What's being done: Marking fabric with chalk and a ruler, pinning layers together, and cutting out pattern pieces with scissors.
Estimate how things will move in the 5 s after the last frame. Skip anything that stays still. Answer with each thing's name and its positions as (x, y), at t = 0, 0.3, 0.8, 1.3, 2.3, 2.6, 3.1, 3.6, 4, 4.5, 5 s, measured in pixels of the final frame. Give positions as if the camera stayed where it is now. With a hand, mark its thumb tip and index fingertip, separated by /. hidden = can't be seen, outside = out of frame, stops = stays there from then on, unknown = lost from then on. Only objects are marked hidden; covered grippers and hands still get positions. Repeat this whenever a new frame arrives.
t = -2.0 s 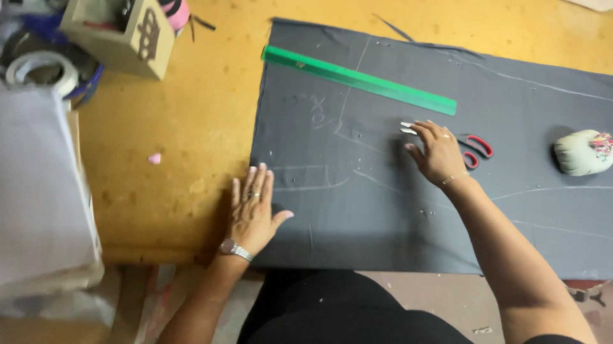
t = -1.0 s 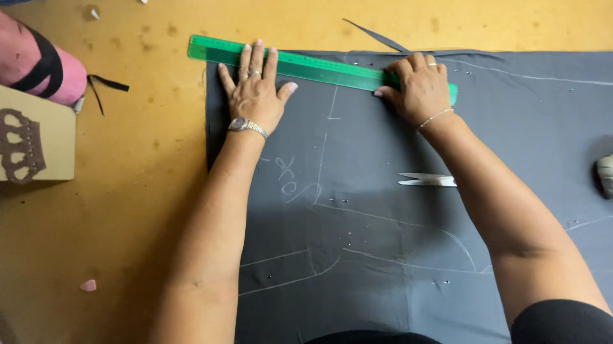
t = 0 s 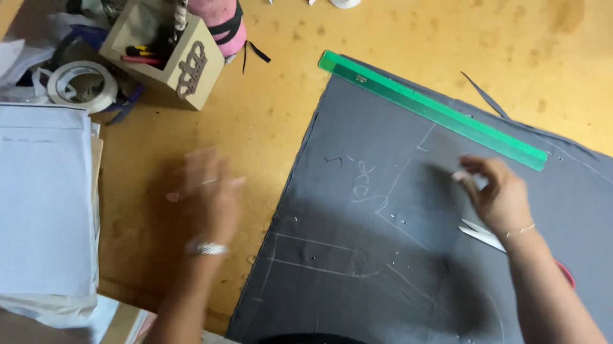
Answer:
green plastic ruler: (433, 110) (433, 110) (433, 110) (424, 95) (436, 105) (450, 100) (442, 144) (265, 171) (211, 149) (206, 134) (204, 153)
pink tailor's chalk: (173, 197) hidden hidden hidden (515, 132) hidden hidden hidden hidden hidden hidden
left hand: (247, 172)/(236, 158) (173, 212)/(180, 192) (375, 264)/(374, 253) (396, 97)/(373, 67) (404, 108)/(389, 71) (418, 100)/(397, 63) (399, 209)/(413, 177) (256, 198)/(256, 173) (191, 181)/(195, 159) (181, 181)/(183, 161) (242, 192)/(241, 180)
right hand: (456, 174)/(463, 161) (374, 231)/(370, 217) (370, 235)/(350, 241) (487, 144)/(509, 121) (486, 155)/(503, 142) (495, 148)/(508, 151) (375, 241)/(378, 229) (341, 271)/(340, 264) (332, 236)/(322, 226) (239, 177)/(228, 173) (287, 215)/(284, 206)

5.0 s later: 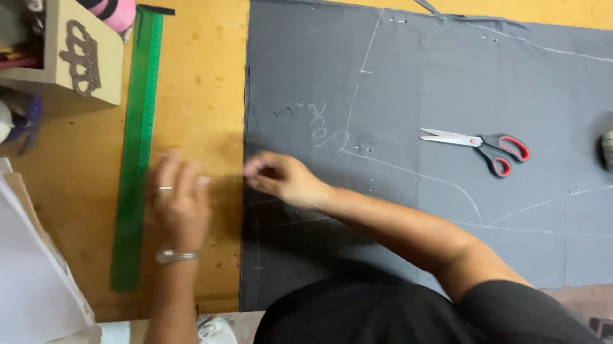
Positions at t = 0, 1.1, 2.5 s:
left hand: (197, 176)/(190, 164) (284, 214)/(281, 194) (257, 225)/(187, 228)
right hand: (252, 182)/(246, 175) (418, 292)/(428, 270) (430, 275)/(451, 257)

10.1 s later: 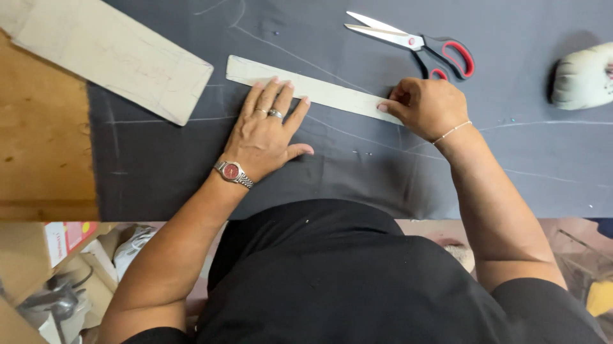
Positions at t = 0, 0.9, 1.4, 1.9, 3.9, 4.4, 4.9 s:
gray chalk-marked fabric: (374, 124) (374, 124) (374, 124) (374, 124) (374, 124) (374, 124) (478, 142)
large rectangular cardboard pattern: (115, 55) (86, 35) (80, 30) (59, 30) hidden hidden hidden
left hand: (315, 147)/(308, 98) (187, 89)/(154, 57) (191, 83)/(163, 48) (151, 70)/(115, 40) unknown
right hand: (383, 106)/(396, 103) (391, 109)/(404, 113) (390, 108)/(406, 114) (394, 109)/(408, 115) (514, 116)/(519, 100) (586, 223)/(591, 214) outside

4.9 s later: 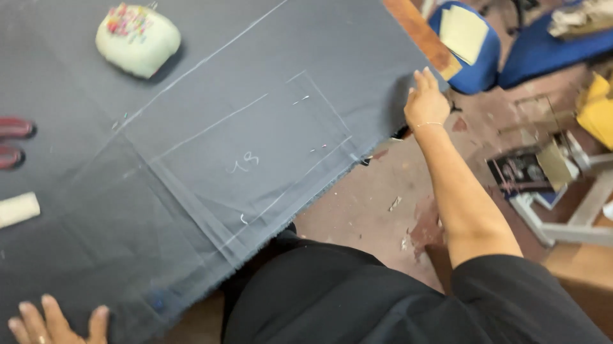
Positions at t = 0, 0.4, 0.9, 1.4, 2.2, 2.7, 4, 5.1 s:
gray chalk-marked fabric: (182, 143) (206, 176) (165, 162) stops
large rectangular cardboard pattern: hidden hidden hidden outside hidden hidden (188, 180) (220, 198)
narrow taped cardboard pattern: hidden hidden hidden hidden hidden hidden (265, 148) (167, 198)
curved tapered cardboard pattern: hidden hidden hidden hidden hidden hidden (257, 153) (246, 138)
small rectangular cardboard pattern: hidden hidden hidden hidden hidden hidden (221, 198) (233, 159)
left hand: (99, 307)/(43, 298) outside (16, 338)/outside outside unknown
right hand: (408, 91)/(411, 76) (404, 89)/(401, 75) (311, 91)/(309, 81) (210, 181)/(203, 174) (185, 205)/(183, 202) (222, 194)/(213, 191) (267, 152)/(265, 148) (274, 113)/(277, 109)

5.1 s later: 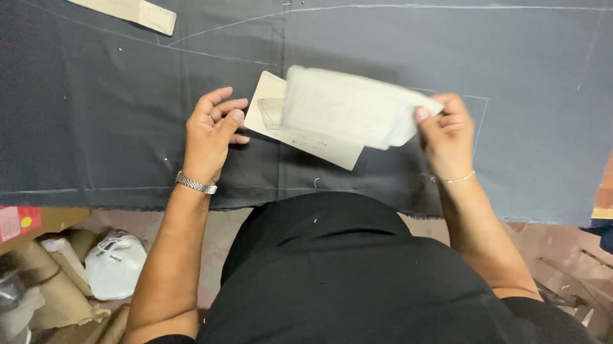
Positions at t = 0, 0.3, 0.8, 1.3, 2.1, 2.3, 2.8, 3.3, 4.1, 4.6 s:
large rectangular cardboard pattern: (306, 143) (310, 139) (202, 112) (213, 113) (212, 118) (191, 111) stops
narrow taped cardboard pattern: (271, 114) (323, 116) (299, 111) stops
curved tapered cardboard pattern: (369, 105) (454, 57) (333, 125) (380, 50) (394, 57) (401, 51) stops
small rectangular cardboard pattern: (337, 110) (435, 53) (288, 159) (288, 159) (288, 159) (288, 159) (288, 159) (288, 159) (298, 161) (300, 137)
left hand: (240, 112)/(231, 92) (258, 117)/(246, 92) (150, 113)/(139, 92) (299, 101)/(301, 87) (307, 117)/(305, 73) (286, 113)/(271, 63) (266, 113)/(245, 70) (264, 101)/(238, 62) (287, 185)/(285, 143) (278, 148)/(284, 143)
right hand: (421, 109)/(427, 107) (518, 82)/(510, 89) (439, 157)/(423, 146) (450, 41)/(442, 46) (458, 46)/(465, 40) (472, 47)/(487, 34) (410, 66)/(413, 52) (468, 66)/(468, 54) (367, 156)/(366, 152) (371, 173)/(390, 193)

